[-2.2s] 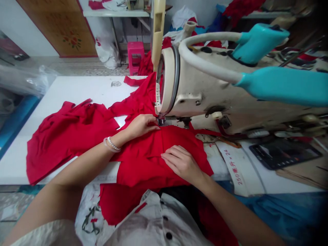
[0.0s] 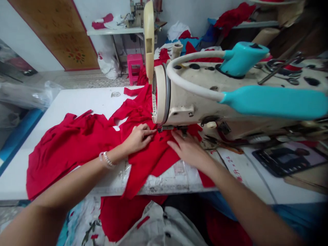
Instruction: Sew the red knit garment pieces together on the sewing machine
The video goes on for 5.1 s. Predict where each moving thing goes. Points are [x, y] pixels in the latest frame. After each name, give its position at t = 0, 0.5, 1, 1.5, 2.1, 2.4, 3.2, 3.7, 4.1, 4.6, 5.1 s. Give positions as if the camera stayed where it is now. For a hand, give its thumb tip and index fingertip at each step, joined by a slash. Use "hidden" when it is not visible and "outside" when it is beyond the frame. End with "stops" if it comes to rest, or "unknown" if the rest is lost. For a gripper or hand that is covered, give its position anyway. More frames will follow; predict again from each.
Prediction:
red knit garment panel: [156, 152] [157, 156] [157, 156] [156, 148] [160, 163] [153, 160] [158, 157] [158, 157] [158, 156] [159, 154] [158, 149]
left hand: [152, 136]/[157, 132] [156, 145]/[157, 143] [152, 147]/[156, 145] [148, 171]/[150, 163] [119, 167]/[112, 167] [132, 166]/[134, 166] [156, 179]/[161, 169] [155, 188]/[164, 179] [153, 185]/[161, 181] [152, 169]/[159, 161] [154, 149]/[158, 144]
right hand: [166, 140]/[167, 132] [165, 145]/[161, 133] [167, 146]/[161, 138] [184, 143]/[166, 141] [142, 240]/[153, 213] [181, 214]/[180, 195] [162, 218]/[158, 201] [171, 200]/[165, 193] [172, 195]/[171, 191] [167, 144]/[160, 136] [195, 158]/[190, 160]

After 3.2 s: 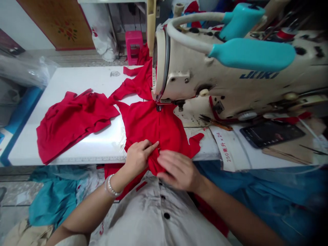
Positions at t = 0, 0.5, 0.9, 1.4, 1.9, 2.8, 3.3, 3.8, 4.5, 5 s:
red knit garment panel: [156, 133] [157, 134] [157, 132] [157, 132] [157, 127] [154, 130] stops
left hand: [154, 149]/[159, 142] [153, 155]/[161, 149] [151, 154]/[158, 151] [151, 142]/[158, 136] [153, 126]/[157, 121] [159, 146]/[159, 144] [161, 151]/[162, 148] stops
right hand: [158, 173]/[155, 161] [166, 165]/[161, 160] [167, 159]/[166, 157] [165, 121]/[159, 115] [189, 131]/[185, 135] [158, 171]/[158, 156] [157, 173]/[156, 162] stops

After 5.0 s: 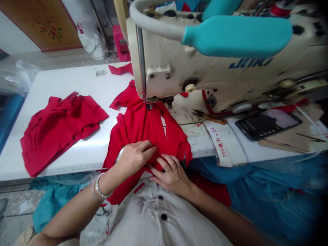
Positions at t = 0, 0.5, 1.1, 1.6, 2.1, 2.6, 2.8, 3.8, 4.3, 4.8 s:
red knit garment panel: [145, 133] [143, 129] [145, 125] [143, 127] [146, 121] [145, 123] [148, 121] [131, 95] [121, 82] [121, 82]
red knit garment panel: [60, 128] [60, 128] [60, 128] [60, 128] [60, 128] [60, 128] [60, 128] [60, 128] [65, 118] [93, 131]
left hand: [153, 152]/[155, 147] [149, 152]/[153, 150] [144, 135]/[151, 132] [141, 120]/[149, 116] [141, 117]/[142, 115] [145, 121]/[149, 114] [145, 121]/[150, 116] unknown
right hand: [150, 177]/[149, 166] [164, 141]/[155, 135] [155, 123]/[151, 117] [152, 133]/[150, 124] [158, 118]/[159, 123] [154, 119]/[150, 111] [183, 116]/[178, 114] unknown

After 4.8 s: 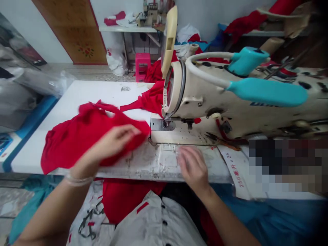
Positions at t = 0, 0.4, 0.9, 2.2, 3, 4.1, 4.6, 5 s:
red knit garment panel: [115, 137] [135, 153] [134, 159] [168, 162] [164, 154] [171, 159] stops
red knit fabric piece: hidden hidden hidden hidden hidden hidden [171, 199] [164, 201]
right hand: [177, 157]/[174, 150] [158, 168]/[158, 168] [147, 173]/[140, 160] unknown

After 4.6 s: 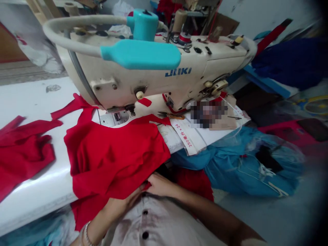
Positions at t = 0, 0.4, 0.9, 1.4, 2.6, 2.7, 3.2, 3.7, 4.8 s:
red knit garment panel: [117, 156] [117, 156] [117, 156] [117, 156] [119, 151] [119, 152] [118, 152] [118, 147] hidden
red knit fabric piece: [145, 186] [140, 191] [131, 210] [92, 223] [104, 150] [104, 151] [106, 150] [101, 145] hidden
left hand: [132, 183]/[136, 168] [133, 192]/[135, 194] [127, 205]/[132, 204] [72, 211]/[75, 210] [115, 130]/[114, 130] [115, 130]/[114, 129] [117, 128]/[116, 128] [113, 167]/[122, 161] unknown
right hand: [145, 188]/[140, 182] [147, 186]/[141, 182] [141, 209]/[145, 207] [117, 210]/[112, 208] [123, 153]/[116, 147] [122, 152]/[117, 149] [125, 157]/[122, 159] [127, 161]/[123, 159] unknown

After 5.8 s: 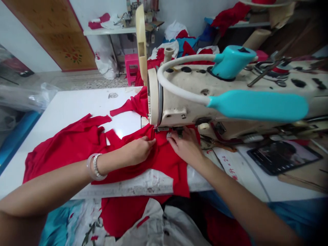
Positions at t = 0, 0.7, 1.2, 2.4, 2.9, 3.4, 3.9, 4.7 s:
red knit garment panel: [156, 152] [155, 156] [154, 156] [153, 165] [154, 171] [155, 165] [157, 161] [158, 158]
left hand: [153, 146]/[157, 142] [152, 151]/[155, 145] [132, 158]/[135, 154] [140, 172]/[141, 168] [144, 220]/[149, 216] [147, 189]/[157, 178] [159, 197]/[164, 185] [148, 176]/[158, 168]
right hand: [169, 138]/[169, 139] [159, 154]/[158, 136] [179, 151]/[172, 153] [216, 201]/[225, 212] [155, 225]/[153, 228] [166, 201]/[161, 190] [172, 206]/[166, 200] [165, 147]/[156, 139]

